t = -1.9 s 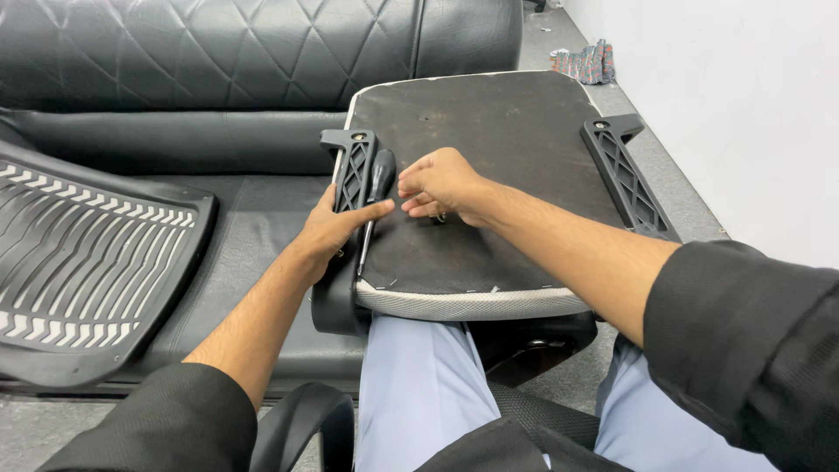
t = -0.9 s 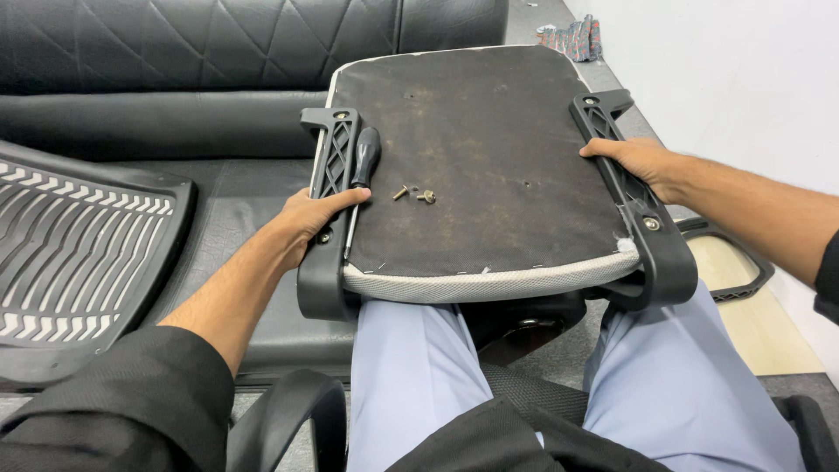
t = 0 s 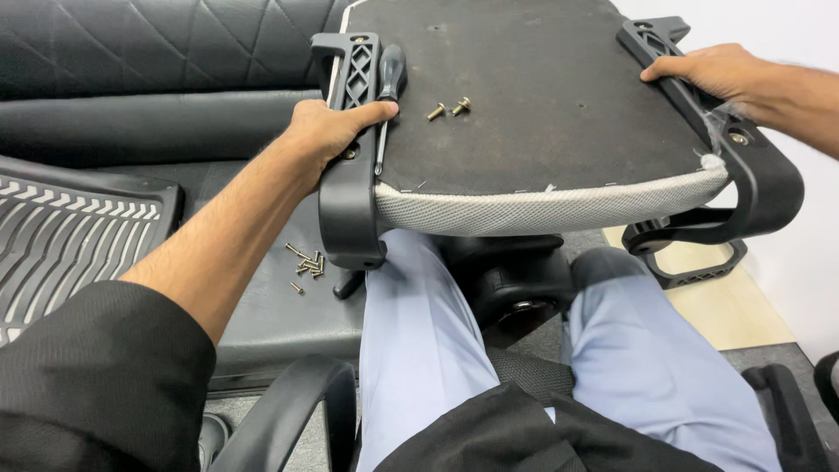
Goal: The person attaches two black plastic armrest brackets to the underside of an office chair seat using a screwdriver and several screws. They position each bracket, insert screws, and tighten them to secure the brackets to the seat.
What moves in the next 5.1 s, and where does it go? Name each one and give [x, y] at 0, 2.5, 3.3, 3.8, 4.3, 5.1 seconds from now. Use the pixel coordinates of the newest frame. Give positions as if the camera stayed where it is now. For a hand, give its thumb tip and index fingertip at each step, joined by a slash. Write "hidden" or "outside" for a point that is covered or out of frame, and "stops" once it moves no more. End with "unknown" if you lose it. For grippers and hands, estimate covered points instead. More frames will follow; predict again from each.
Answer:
office chair seat with black armrests: [518, 92] [530, 138] [508, 112] [509, 116] [500, 117] [501, 121]
black-handled screwdriver: [388, 94] [388, 94] [388, 94] [388, 94] [413, 147] [507, 114]
left hand: [393, 117]/[373, 130] [413, 149]/[352, 125] [393, 161]/[380, 148] [399, 171]/[386, 158] [449, 179]/[428, 191] [464, 219]/[448, 193]
right hand: [649, 83]/[665, 84] [519, 116]/[534, 92] [462, 195]/[466, 165] [459, 191]/[461, 169] [439, 153]/[437, 177] [518, 148]/[504, 152]

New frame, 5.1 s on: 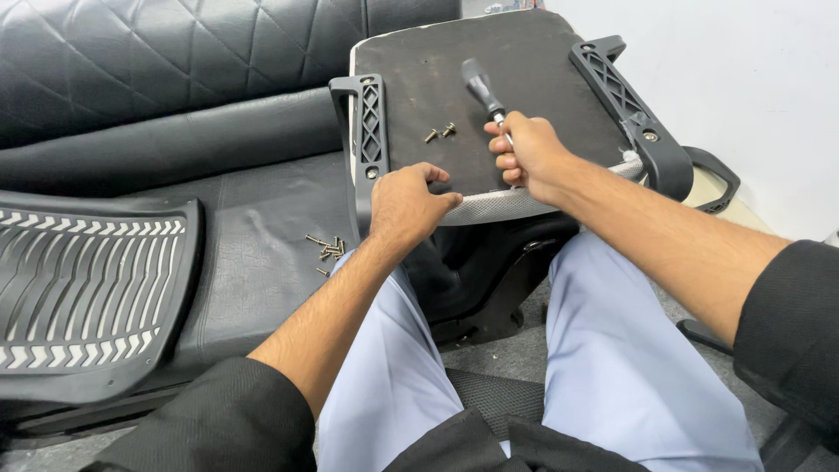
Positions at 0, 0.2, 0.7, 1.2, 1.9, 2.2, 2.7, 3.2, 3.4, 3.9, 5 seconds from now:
office chair seat with black armrests: [482, 108] [479, 108] [485, 112] [485, 118] [511, 120] [509, 122] [503, 124] [499, 116] [506, 115] [507, 127] [496, 124]
black-handled screwdriver: [493, 106] [518, 103] [504, 126] [504, 125] [566, 126] [575, 125] [512, 104] [484, 76] [481, 67] [501, 81] [479, 64]
left hand: [460, 200]/[442, 179] [460, 194]/[445, 175] [411, 162]/[396, 143] [388, 161]/[385, 184] [486, 196]/[451, 239] [518, 206]/[474, 253] [468, 188]/[469, 210] [457, 183]/[455, 197] [459, 184]/[456, 198] [457, 193]/[454, 205] [446, 184]/[441, 201]
right hand: [500, 129]/[488, 134] [514, 126]/[506, 138] [508, 149]/[504, 163] [507, 148]/[508, 166] [568, 149]/[567, 166] [577, 147]/[575, 165] [522, 120]/[508, 135] [471, 101]/[466, 106] [467, 100]/[463, 96] [470, 114]/[475, 98] [449, 88]/[452, 84]

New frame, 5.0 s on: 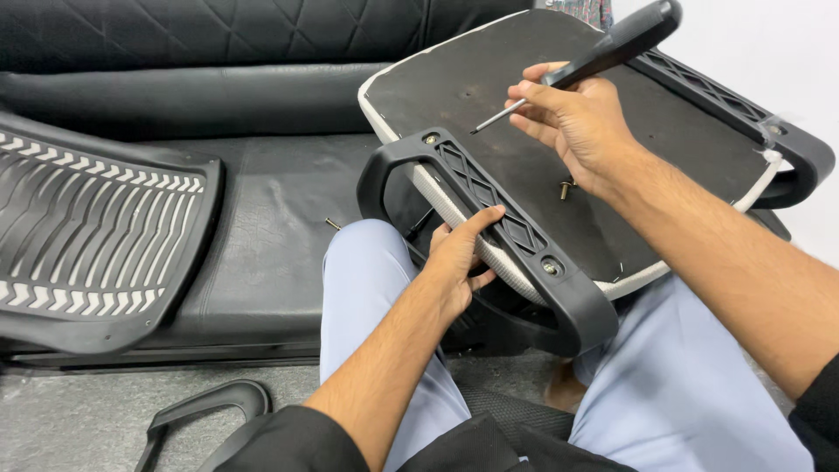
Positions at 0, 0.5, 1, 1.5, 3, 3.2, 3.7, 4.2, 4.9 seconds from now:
office chair seat with black armrests: [570, 138] [581, 135] [602, 146] [596, 154] [589, 161] stops
black-handled screwdriver: [579, 67] [607, 97] [600, 123] [586, 134] [555, 231] stops
left hand: [497, 209]/[481, 217] [506, 205]/[494, 212] [524, 235]/[505, 234] [517, 232]/[503, 239] [451, 191]/[418, 205] [453, 194]/[420, 208] [449, 193]/[422, 208] [414, 182]/[424, 196] [413, 174]/[421, 189]
right hand: [524, 87]/[525, 80] [552, 100]/[548, 97] [537, 125]/[524, 120] [535, 143]/[525, 127] [434, 168]/[445, 162] [437, 171]/[451, 164] [442, 171]/[457, 165] [445, 166]/[456, 153] [461, 147]/[462, 140]

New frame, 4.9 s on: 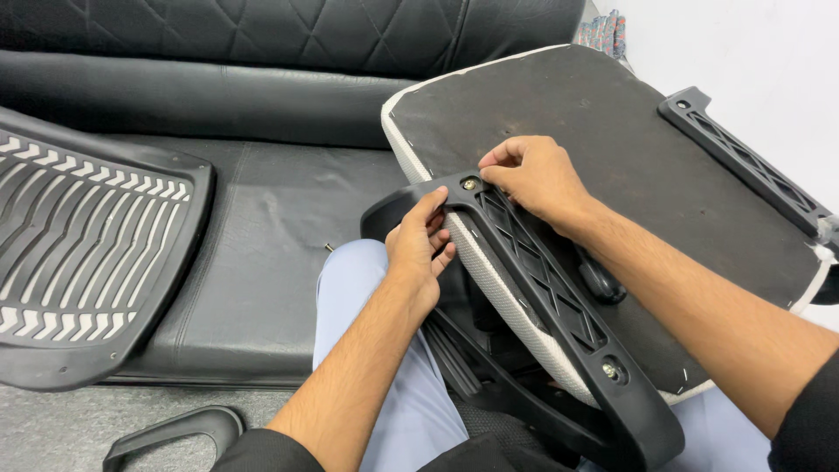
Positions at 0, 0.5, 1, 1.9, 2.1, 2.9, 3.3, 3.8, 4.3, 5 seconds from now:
black-handled screwdriver: [587, 265] [574, 237] [556, 163] [508, 101] [488, 95] [474, 99] [471, 97] [470, 94] [468, 94] [485, 93]
left hand: [443, 191]/[445, 208] [442, 198]/[446, 212] [451, 197]/[435, 186] [484, 173]/[482, 158] [480, 171]/[476, 159] [467, 181]/[468, 171] [463, 175]/[464, 167] [463, 177]/[465, 170] stops
right hand: [491, 173]/[492, 166] [542, 214]/[554, 190] [549, 140]/[518, 137] [481, 132]/[479, 143] [464, 125]/[458, 121] [459, 130]/[445, 107] [459, 124]/[445, 102] [458, 123]/[442, 106] [460, 122]/[440, 105] [448, 138]/[460, 116]

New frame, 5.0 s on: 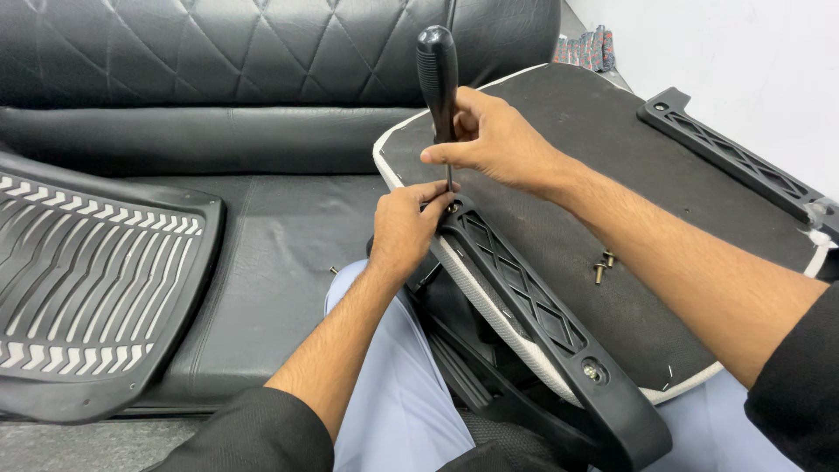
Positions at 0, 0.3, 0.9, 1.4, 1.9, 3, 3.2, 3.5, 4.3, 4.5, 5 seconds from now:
right hand: [428, 155]/[439, 135] [433, 148]/[430, 132] [429, 150]/[429, 131] [442, 140]/[432, 124] [444, 139]/[430, 129] [445, 144]/[426, 124] [441, 148]/[432, 130] [433, 148]/[423, 129] [436, 150]/[441, 134] [432, 148]/[432, 128] [444, 149]/[449, 135]

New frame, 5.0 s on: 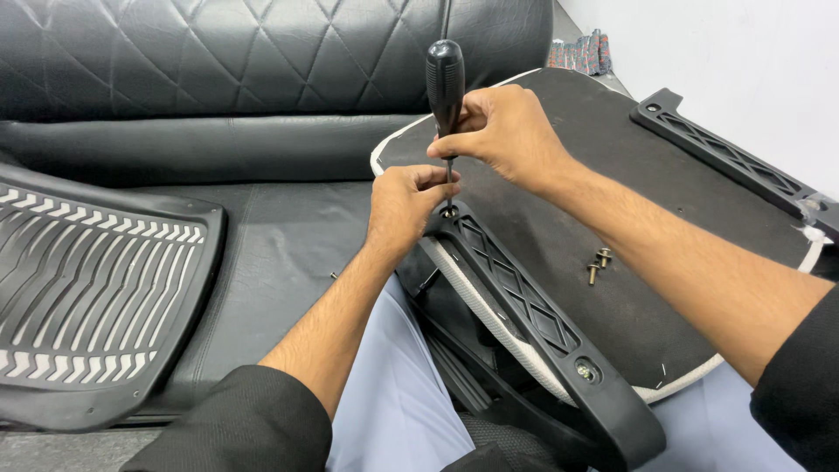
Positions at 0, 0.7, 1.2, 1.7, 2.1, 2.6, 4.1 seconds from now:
left hand: [456, 187]/[454, 178] [458, 185]/[446, 182] [454, 185]/[448, 181] [457, 182]/[446, 180] [456, 180]/[449, 179] [456, 182]/[449, 181] [451, 196]/[443, 194]
right hand: [438, 149]/[443, 135] [451, 149]/[435, 135] [440, 149]/[451, 138] [448, 143]/[435, 128] [443, 145]/[441, 136] [452, 147]/[432, 128] [448, 137]/[429, 116]

